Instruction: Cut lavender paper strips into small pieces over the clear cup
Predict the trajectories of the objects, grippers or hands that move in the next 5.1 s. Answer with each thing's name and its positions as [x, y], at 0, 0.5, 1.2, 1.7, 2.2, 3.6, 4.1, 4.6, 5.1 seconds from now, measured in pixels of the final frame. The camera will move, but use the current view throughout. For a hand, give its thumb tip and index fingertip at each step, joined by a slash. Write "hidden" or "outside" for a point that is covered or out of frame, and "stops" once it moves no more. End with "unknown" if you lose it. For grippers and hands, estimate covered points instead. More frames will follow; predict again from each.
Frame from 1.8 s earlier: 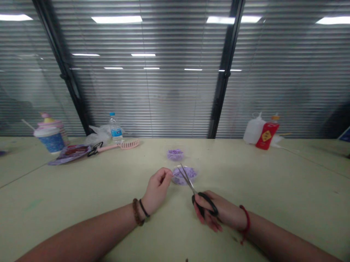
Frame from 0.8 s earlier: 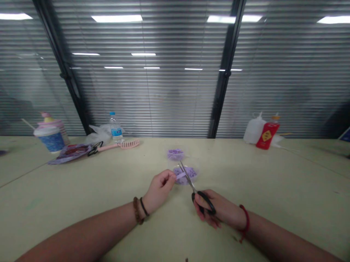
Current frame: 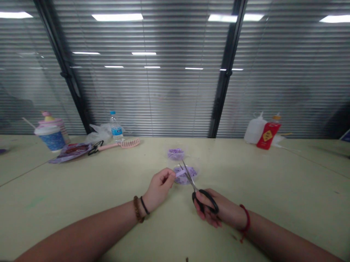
right hand: [193, 190]/[198, 212] [194, 191]/[199, 210] [190, 200]/[201, 218] [192, 192]/[199, 210] [193, 191]/[200, 212] [191, 197]/[202, 217] [190, 195]/[202, 215] [193, 192]/[202, 213] [189, 200]/[201, 217]

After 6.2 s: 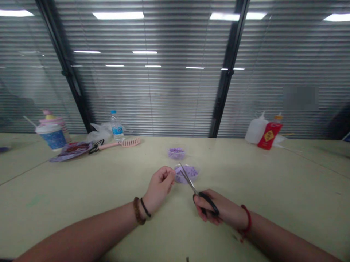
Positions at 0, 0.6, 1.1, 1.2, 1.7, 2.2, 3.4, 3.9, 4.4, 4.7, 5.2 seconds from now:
lavender paper strip: [177, 170] [183, 178] [181, 176] [180, 174] [180, 175] [183, 177] [183, 178] [182, 176] [178, 173] [182, 177] [179, 174]
left hand: [176, 172]/[174, 179] [182, 177]/[178, 184] [179, 176]/[176, 183] [178, 174]/[175, 181] [179, 174]/[176, 181] [182, 177]/[179, 184] [183, 177]/[179, 184] [180, 176]/[177, 184] [177, 173]/[174, 180] [181, 176]/[177, 184] [178, 174]/[175, 181]
right hand: [191, 197]/[202, 216] [190, 198]/[202, 217] [191, 193]/[203, 209] [192, 190]/[202, 208] [190, 202]/[201, 217] [190, 201]/[200, 217] [191, 200]/[201, 217] [194, 189]/[203, 206] [192, 199]/[204, 218] [191, 199]/[203, 217] [193, 190]/[206, 209]

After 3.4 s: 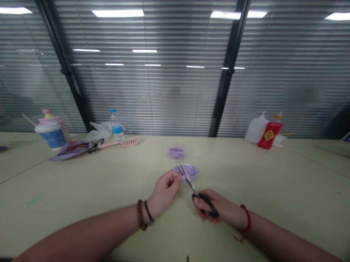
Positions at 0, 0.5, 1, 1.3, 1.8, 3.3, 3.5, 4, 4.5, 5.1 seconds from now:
black-handled scissors: [196, 194] [198, 186] [197, 193] [196, 193] [199, 186] [197, 194] stops
lavender paper strip: [183, 178] [183, 175] [179, 173] [182, 176] [180, 174] [177, 171] [180, 175] [182, 176] [180, 173] [183, 177]
left hand: [183, 177]/[180, 184] [180, 175]/[178, 183] [177, 172]/[175, 179] [181, 176]/[178, 183] [178, 174]/[176, 180] [177, 173]/[174, 179] [180, 175]/[176, 182] [181, 176]/[178, 183] [180, 174]/[177, 181] [183, 177]/[181, 184]
right hand: [191, 200]/[202, 217] [194, 188]/[204, 205] [193, 199]/[205, 218] [191, 199]/[204, 217] [193, 189]/[206, 209] [192, 199]/[204, 218] [191, 202]/[204, 218] [191, 198]/[203, 215] [192, 198]/[204, 217] [190, 200]/[202, 216]

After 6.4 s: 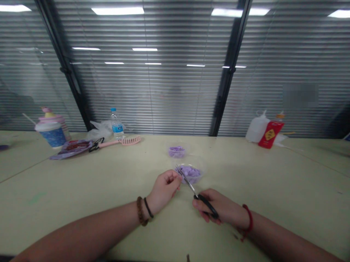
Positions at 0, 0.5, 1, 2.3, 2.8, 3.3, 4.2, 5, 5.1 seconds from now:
black-handled scissors: [196, 195] [197, 190] [200, 183] [225, 165] [222, 166] [218, 168] [220, 175] [214, 179] [220, 171]
lavender paper strip: hidden hidden hidden hidden [183, 142] [180, 136] [191, 199] [198, 200] [196, 198]
left hand: [182, 176]/[179, 184] [181, 175]/[179, 182] [182, 176]/[179, 183] [179, 153]/[185, 149] [181, 145]/[182, 145] [180, 140]/[181, 139] [197, 208]/[193, 215] [203, 205]/[196, 220] [201, 203]/[193, 222]
right hand: [190, 203]/[205, 218] [190, 195]/[204, 212] [194, 186]/[206, 202] [216, 167]/[215, 182] [212, 169]/[213, 183] [208, 172]/[211, 186] [202, 194]/[199, 187] [199, 192]/[203, 192] [205, 181]/[209, 184]

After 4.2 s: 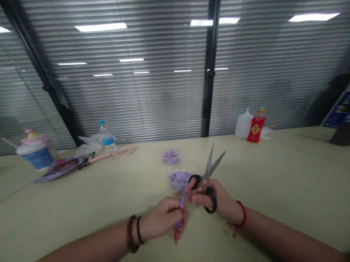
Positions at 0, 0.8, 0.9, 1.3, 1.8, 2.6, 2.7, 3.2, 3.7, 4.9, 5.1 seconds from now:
black-handled scissors: [207, 177] [203, 181] [208, 172] [213, 168] [206, 178] [192, 196] [192, 196] [191, 195] [193, 188] [192, 194] [191, 195]
lavender paper strip: [182, 205] [190, 205] [187, 203] [173, 187] [191, 202] [176, 182] [177, 182] [178, 184] [171, 178] [172, 174] [174, 178]
left hand: [189, 213]/[186, 222] [194, 209]/[190, 226] [191, 208]/[186, 228] [134, 195]/[124, 202] [189, 205]/[189, 212] [174, 182]/[171, 195] [175, 183]/[171, 196] [176, 185]/[173, 197] [169, 175]/[168, 182] [170, 176]/[169, 183] [173, 178]/[171, 186]
right hand: [191, 199]/[190, 191] [189, 196]/[194, 196] [194, 185]/[199, 187] [200, 175]/[203, 179] [192, 193]/[196, 195] [188, 206]/[198, 220] [187, 206]/[197, 219] [186, 203]/[198, 219] [188, 192]/[198, 210] [186, 196]/[197, 218] [184, 202]/[197, 222]

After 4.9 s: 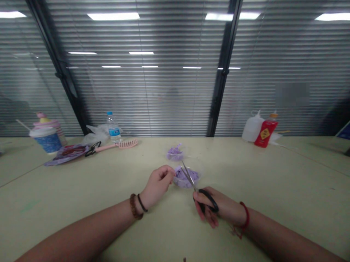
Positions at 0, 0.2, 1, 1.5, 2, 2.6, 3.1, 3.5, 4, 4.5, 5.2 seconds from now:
black-handled scissors: [197, 191] [196, 192] [196, 188] [195, 194] [195, 192] [195, 195] [195, 196] [197, 188] [196, 190] [198, 184] [194, 193]
lavender paper strip: [177, 170] [180, 173] [181, 174] [181, 176] [182, 176] [180, 173] [181, 177] [180, 173] [181, 174] [180, 172] [182, 177]
left hand: [176, 171]/[174, 178] [179, 173]/[176, 182] [180, 176]/[176, 183] [181, 176]/[177, 184] [181, 178]/[178, 185] [181, 174]/[176, 182] [183, 177]/[179, 184] [179, 174]/[176, 181] [180, 175]/[177, 182] [179, 174]/[176, 180] [183, 178]/[180, 186]
right hand: [191, 192]/[200, 215] [189, 198]/[201, 219] [190, 192]/[202, 209] [190, 201]/[201, 219] [189, 198]/[201, 214] [188, 203]/[202, 219] [188, 203]/[201, 216] [190, 194]/[202, 210] [189, 198]/[202, 213] [192, 190]/[202, 209] [188, 201]/[201, 218]

